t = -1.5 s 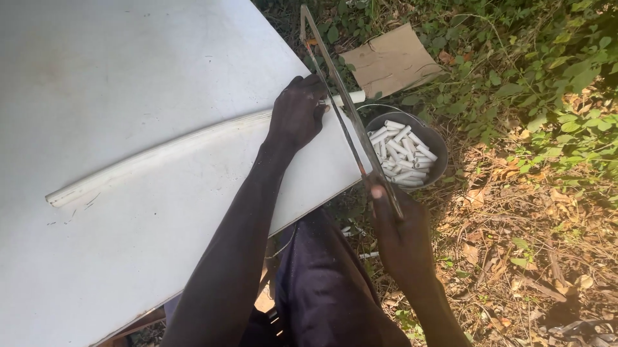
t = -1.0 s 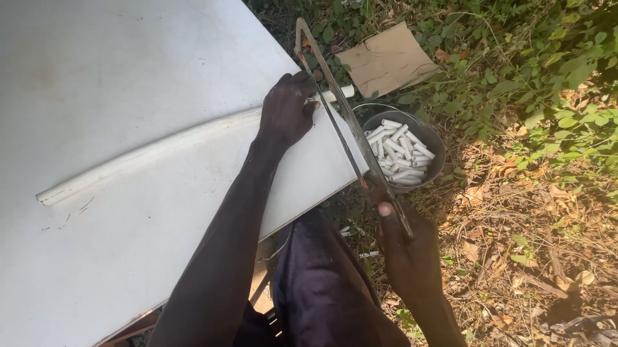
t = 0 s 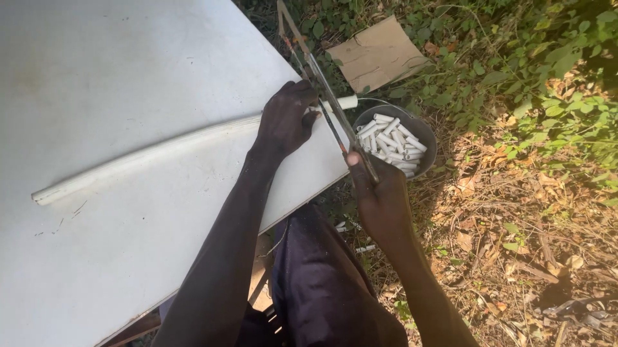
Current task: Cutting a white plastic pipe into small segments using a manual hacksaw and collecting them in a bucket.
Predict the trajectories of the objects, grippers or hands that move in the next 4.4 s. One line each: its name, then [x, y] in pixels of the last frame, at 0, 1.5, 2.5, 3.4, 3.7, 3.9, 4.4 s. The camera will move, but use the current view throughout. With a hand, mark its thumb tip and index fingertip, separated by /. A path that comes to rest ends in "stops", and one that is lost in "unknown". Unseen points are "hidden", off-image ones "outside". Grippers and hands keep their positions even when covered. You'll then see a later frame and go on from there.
metal hacksaw: [325, 89] [346, 97] [373, 110] [386, 129] [380, 110] [395, 137] [401, 148]
long white plastic pipe: [188, 141] [209, 146] [225, 151] [231, 159] [233, 152] stops
left hand: [318, 116]/[316, 111] [334, 121]/[333, 117] [352, 133]/[350, 126] [357, 128]/[350, 124] stops
right hand: [361, 159]/[350, 187] [371, 165]/[354, 188] [396, 175]/[379, 205] [412, 202]/[399, 233] [406, 176]/[390, 208] [425, 207]/[407, 238] [429, 222]/[412, 256]

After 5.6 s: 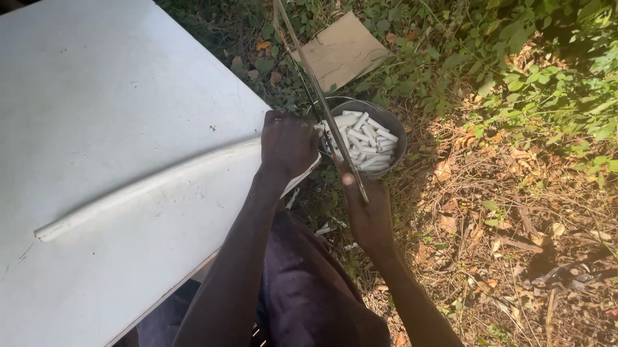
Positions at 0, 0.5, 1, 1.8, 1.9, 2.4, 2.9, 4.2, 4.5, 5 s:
metal hacksaw: [321, 100] [326, 107] [329, 106] [326, 98] [324, 101] [336, 118] [336, 99] [336, 100] [328, 97] [306, 116]
long white plastic pipe: [188, 169] [187, 175] [181, 170] [183, 150] [182, 162] [177, 155] [177, 155] [174, 162] [171, 164] [166, 160]
left hand: [315, 131]/[310, 130] [311, 130]/[305, 127] [305, 125]/[301, 123] [305, 126]/[303, 122] [303, 126]/[300, 121] [297, 118]/[293, 114] [296, 120]/[296, 117] [295, 120]/[293, 112] [291, 119]/[291, 111] [286, 112]/[280, 115]
right hand: [356, 175]/[343, 204] [357, 190]/[347, 219] [355, 197]/[351, 225] [361, 188]/[356, 220] [358, 187]/[349, 217] [370, 208]/[366, 239] [366, 171]/[352, 196] [372, 169]/[358, 195] [360, 178]/[342, 194] [339, 197]/[328, 196]

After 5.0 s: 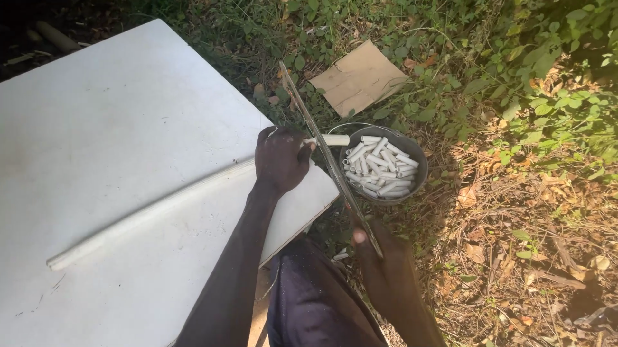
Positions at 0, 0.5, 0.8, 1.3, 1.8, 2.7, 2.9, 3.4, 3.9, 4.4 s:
metal hacksaw: [328, 157] [320, 136] [233, 92] [62, 112] [3, 106] stops
long white plastic pipe: [191, 191] [183, 197] [127, 204] [24, 224] [13, 223] [25, 216] [25, 222] [6, 244] [32, 214] [25, 234]
short white pipe segment: hidden [312, 125] [260, 115] [175, 129] [165, 119] [176, 133] [177, 137] [173, 138] [183, 136] [169, 135]
left hand: [306, 144]/[301, 146] [293, 123]/[287, 129] [237, 117]/[235, 115] [142, 128]/[145, 129] [141, 127]/[138, 121] [159, 143]/[156, 135] [161, 147]/[160, 137] [160, 149]/[157, 138] [170, 141]/[166, 133] [155, 138]/[150, 133]
right hand: [361, 235]/[349, 231] [369, 220]/[356, 245] [333, 177]/[319, 199] [212, 154]/[235, 149] [161, 128]/[172, 126] [179, 139]/[174, 135] [188, 135]/[179, 132] [190, 138]/[183, 131] [188, 137]/[180, 128] [166, 141]/[163, 134]

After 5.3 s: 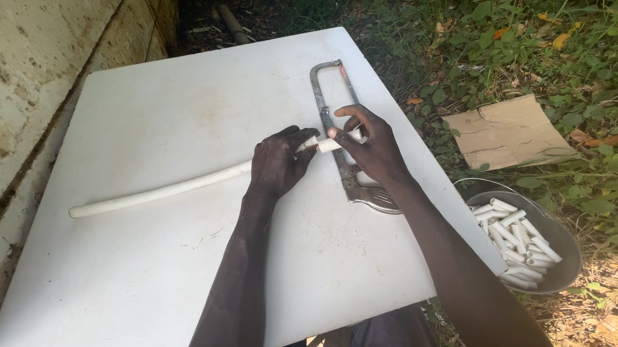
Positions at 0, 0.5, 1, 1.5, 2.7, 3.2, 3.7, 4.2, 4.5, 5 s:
long white plastic pipe: [195, 183] [193, 184] [195, 181] [199, 181] [189, 185] [190, 185] [178, 189] [238, 177] [302, 157] [298, 155]
short white pipe segment: [338, 141] [331, 138] [335, 140] [334, 141] [338, 121] [336, 124] [357, 112] [515, 292] [507, 300] [546, 275]
left hand: [315, 145]/[315, 132] [312, 145]/[311, 133] [316, 145]/[314, 133] [321, 143]/[316, 133] [316, 148]/[311, 139] [317, 149]/[311, 140] [316, 152]/[314, 141] [310, 160]/[318, 145] [310, 159]/[315, 149] [303, 160]/[314, 145]
right hand: [334, 130]/[336, 124] [331, 138]/[323, 135] [328, 143]/[331, 120] [331, 138]/[327, 144] [333, 128]/[323, 115] [328, 134]/[316, 120] [352, 115]/[357, 108] [515, 282]/[521, 280] [522, 289]/[507, 287] [519, 317]/[512, 312]

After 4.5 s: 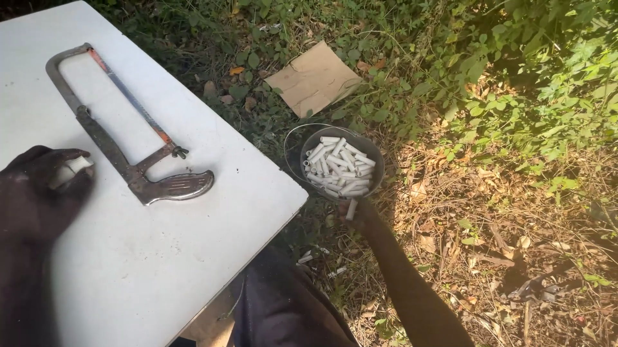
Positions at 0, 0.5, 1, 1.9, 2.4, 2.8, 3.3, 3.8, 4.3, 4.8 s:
long white plastic pipe: [70, 171] [63, 170] outside outside outside outside outside outside outside outside
short white pipe segment: [351, 209] [365, 177] hidden hidden hidden hidden hidden hidden hidden hidden
small white plastic chip: hidden hidden hidden hidden [111, 188] [105, 196] [47, 261] hidden hidden hidden
left hand: [84, 170]/[85, 155] [75, 174]/[81, 151] [108, 163]/[97, 132] [51, 136]/[29, 116] outside outside outside outside [15, 155]/outside [7, 154]/outside
right hand: [355, 196]/[347, 200] [361, 217]/[356, 216] [243, 198]/[233, 167] [107, 100]/[101, 97] [69, 109]/[69, 99] [107, 204]/[103, 205] [78, 265]/[56, 262] [34, 178]/[16, 170] [88, 76]/[93, 127] [98, 97]/[94, 120]

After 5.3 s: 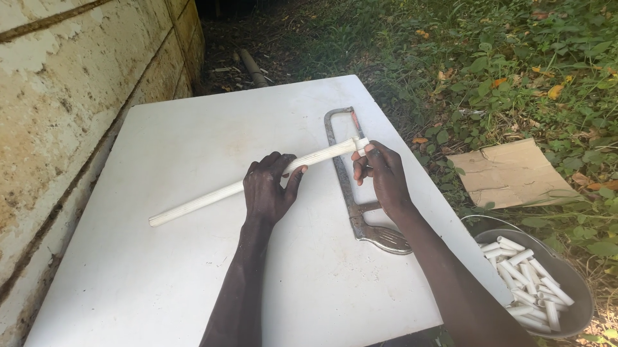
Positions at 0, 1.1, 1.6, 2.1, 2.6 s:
long white plastic pipe: [255, 181] [259, 174] [258, 169] [259, 169] [241, 191]
left hand: [305, 166]/[296, 162] [310, 168]/[299, 158] [306, 164]/[295, 155] [307, 164]/[297, 153] [330, 175]/[325, 164]
right hand: [366, 149]/[350, 159] [361, 146]/[354, 153] [358, 150]/[344, 147] [356, 157]/[346, 150] [345, 164]/[338, 167]

